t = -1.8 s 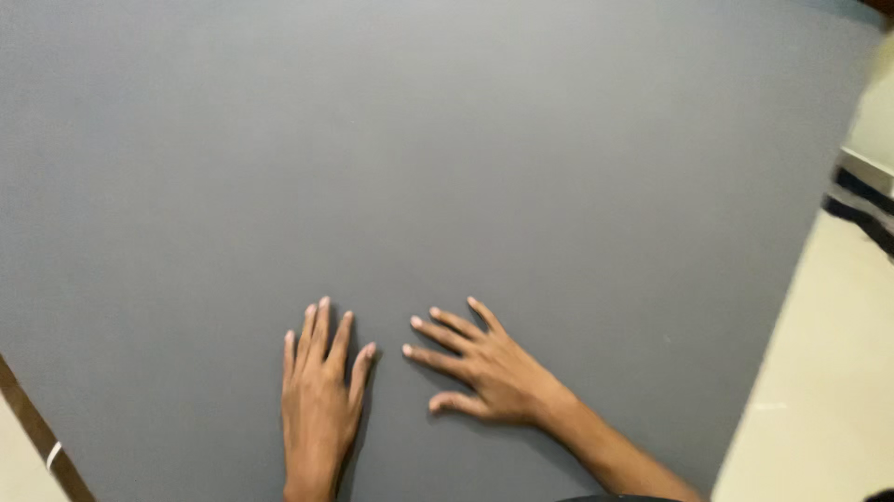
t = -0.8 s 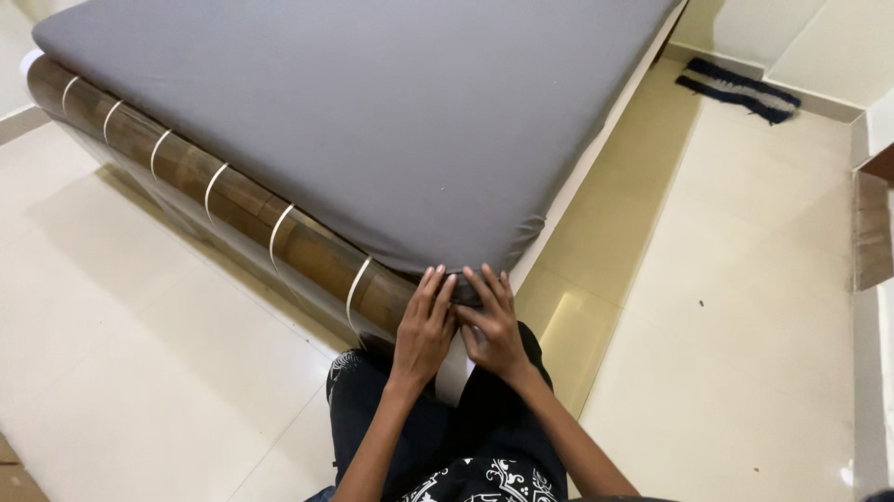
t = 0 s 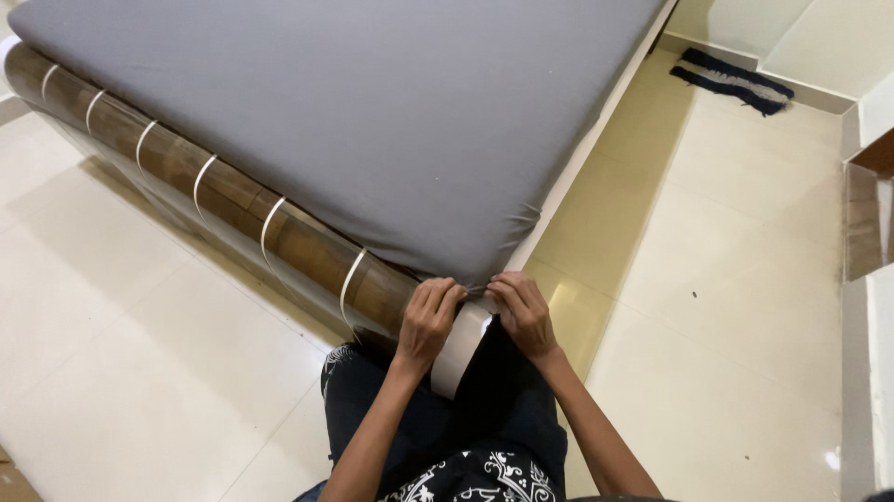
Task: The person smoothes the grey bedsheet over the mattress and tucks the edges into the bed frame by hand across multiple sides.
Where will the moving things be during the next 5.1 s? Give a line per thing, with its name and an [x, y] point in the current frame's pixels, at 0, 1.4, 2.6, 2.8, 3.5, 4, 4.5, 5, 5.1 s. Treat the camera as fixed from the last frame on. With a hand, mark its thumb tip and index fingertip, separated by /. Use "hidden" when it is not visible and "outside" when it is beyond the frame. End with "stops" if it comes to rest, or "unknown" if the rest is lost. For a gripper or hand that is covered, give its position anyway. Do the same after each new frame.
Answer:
grey bedsheet: [384, 91] [388, 129] [393, 111] [397, 109] [412, 95] [400, 101] stops
left hand: [462, 297]/[460, 288] [463, 333]/[461, 333] [480, 332]/[467, 308] [473, 311]/[467, 310] [476, 289]/[468, 286] [479, 322]/[473, 306] [481, 330]/[476, 315] [479, 307]/[470, 307] [478, 307]/[471, 308]
right hand: [487, 294]/[493, 283] [516, 334]/[505, 324] [486, 343]/[487, 313] [485, 325]/[486, 305] [500, 313]/[504, 308] [554, 292]/[526, 267] stops

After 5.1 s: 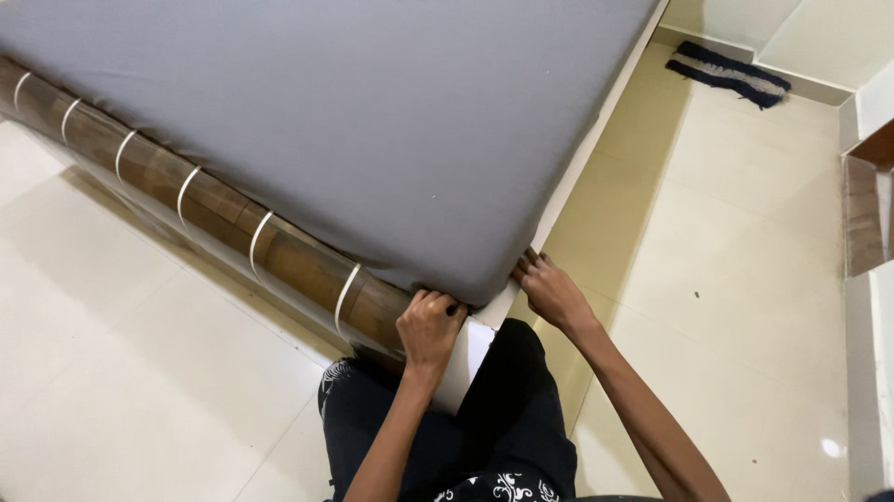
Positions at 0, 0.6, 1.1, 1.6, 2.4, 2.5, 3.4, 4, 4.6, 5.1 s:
grey bedsheet: [380, 105] [375, 100] [373, 112] [388, 122] [365, 115] [360, 117] [356, 127] [377, 128] [388, 131] [366, 117]
left hand: [462, 302]/[454, 303] [454, 331]/[456, 309] [402, 314]/[396, 286] [398, 302]/[400, 288] [396, 278]/[391, 276] [395, 274]/[387, 273] [432, 331]/[430, 320] [359, 305]/[351, 269] [358, 306]/[352, 268] [353, 285]/[344, 258]
right hand: [539, 286]/[514, 265] [503, 340]/[496, 325] [412, 343]/[404, 304] [390, 362]/[400, 304] [437, 368]/[438, 346] [451, 360]/[453, 339] [434, 367]/[448, 326] [355, 351]/[359, 282] [351, 347]/[353, 284] [354, 311]/[340, 259]

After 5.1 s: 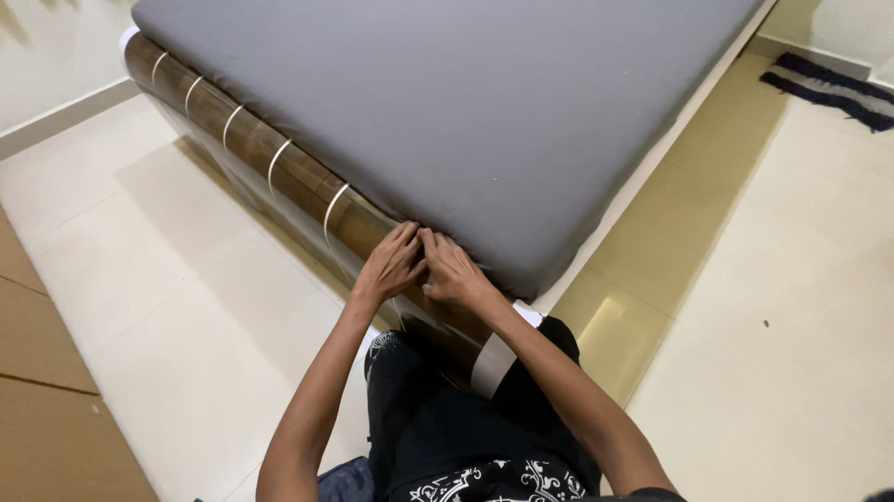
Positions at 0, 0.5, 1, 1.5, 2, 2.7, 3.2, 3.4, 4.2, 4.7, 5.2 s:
grey bedsheet: [461, 100] [481, 93] [459, 85] [467, 88] [478, 78] [465, 64] [468, 28] [490, 8] outside [519, 5] [480, 12]
left hand: [429, 259]/[423, 233] [432, 263]/[428, 235] [443, 250]/[425, 232] [450, 245]/[433, 233] [447, 237]/[429, 222] [465, 79]/[466, 72] [517, 92]/[521, 74] [516, 94]/[519, 80] [521, 112]/[521, 86] [516, 115]/[516, 93] [522, 108]/[512, 86]
right hand: [427, 284]/[421, 232] [422, 303]/[425, 240] [452, 332]/[456, 294] [485, 322]/[483, 296] [505, 177]/[510, 171] [504, 64]/[505, 70] [513, 103]/[512, 103] [663, 100]/[715, 128] [599, 140]/[633, 137] [537, 115]/[526, 114] [478, 17]/[471, 52]

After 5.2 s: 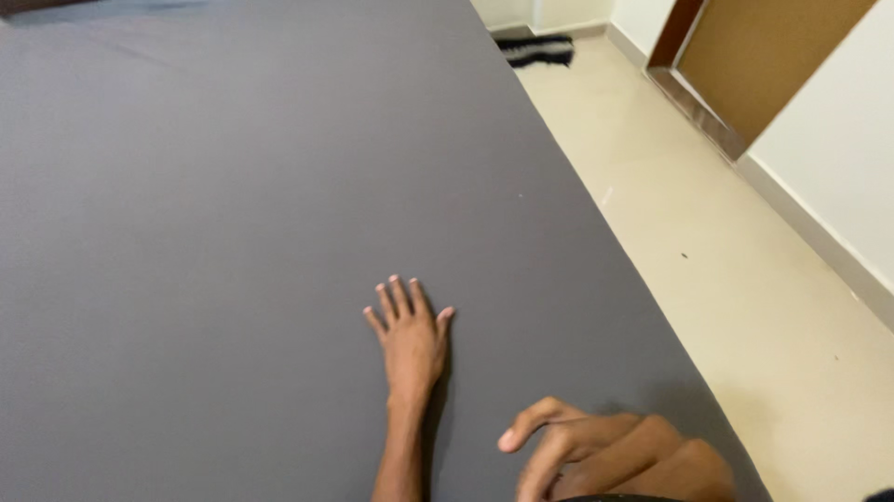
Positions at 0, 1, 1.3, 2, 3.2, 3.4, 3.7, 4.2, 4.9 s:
grey bedsheet: [314, 237] [118, 410] [128, 396] [128, 382] [150, 355] [165, 359] [182, 351] [165, 366] [200, 346]
left hand: [447, 311]/[408, 286] outside [412, 499]/[388, 452] [435, 497]/[407, 444] [452, 470]/[441, 432] [473, 469]/[469, 425] [483, 446]/[473, 419] [482, 438]/[474, 414] [502, 416]/[497, 415]
right hand: outside outside/[414, 497] [397, 494]/[402, 457] [421, 479]/[426, 440] [477, 461]/[480, 422] [481, 461]/[480, 414] [488, 445]/[485, 422] [506, 453]/[497, 438] [554, 430]/[547, 418]

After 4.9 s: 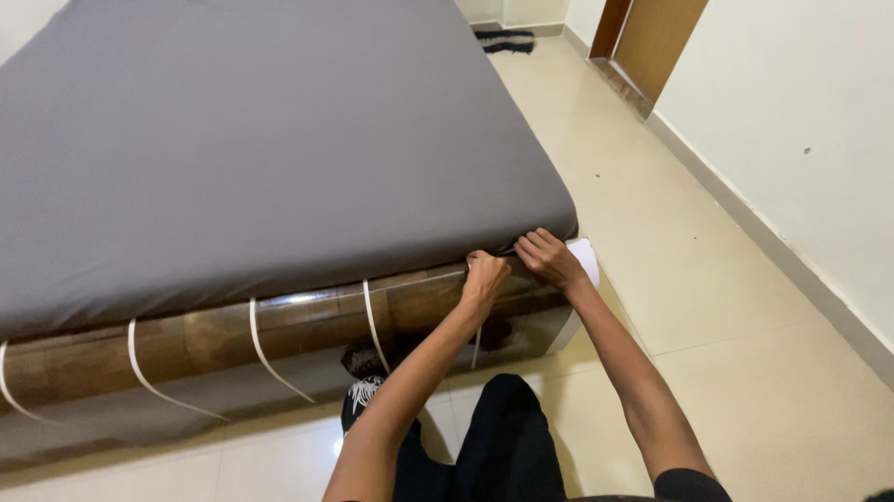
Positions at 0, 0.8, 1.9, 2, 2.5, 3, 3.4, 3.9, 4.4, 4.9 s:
grey bedsheet: [272, 153] [298, 156] [286, 156] [289, 154] [293, 149] [279, 152] [272, 152] [275, 155] [281, 162] [249, 168]
left hand: [487, 266]/[483, 267] [516, 256]/[511, 237] [513, 267]/[501, 239] [509, 273]/[502, 250] [520, 272]/[520, 232] [528, 276]/[523, 260] [530, 269]/[530, 228] [526, 266]/[521, 238] [535, 266]/[521, 248] [452, 334]/[467, 303]
right hand: [525, 250]/[520, 241] [526, 247]/[522, 236] [568, 246]/[555, 227] [570, 249]/[548, 227] [548, 252]/[539, 229] [544, 245]/[536, 238] [559, 234]/[541, 222] [560, 248]/[550, 221] [560, 251]/[547, 237] [566, 242]/[558, 245]

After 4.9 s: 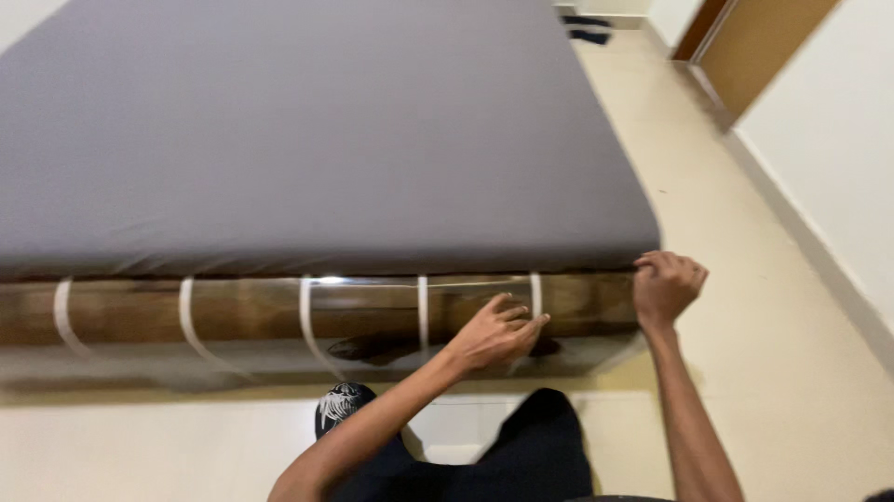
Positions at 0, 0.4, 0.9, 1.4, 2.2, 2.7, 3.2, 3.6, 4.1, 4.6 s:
grey bedsheet: [328, 139] [337, 96] [337, 72] [306, 44] [324, 71] [342, 66] [378, 87] [401, 88] [399, 86] [380, 84]
left hand: [519, 339]/[540, 310] [379, 123]/[375, 107] [338, 67]/[318, 50] [348, 80]/[320, 65] [356, 102]/[331, 88] [349, 137]/[356, 114] [347, 209]/[361, 183] [342, 206]/[351, 192] [348, 214]/[359, 198] [348, 219]/[357, 198]
right hand: [654, 256]/[643, 257] [457, 118]/[459, 86] [377, 67]/[381, 47] [376, 87]/[378, 63] [383, 93]/[384, 76] [373, 133]/[362, 111] [379, 238]/[369, 216] [401, 217]/[394, 193] [401, 212]/[398, 203] [397, 230]/[386, 214]

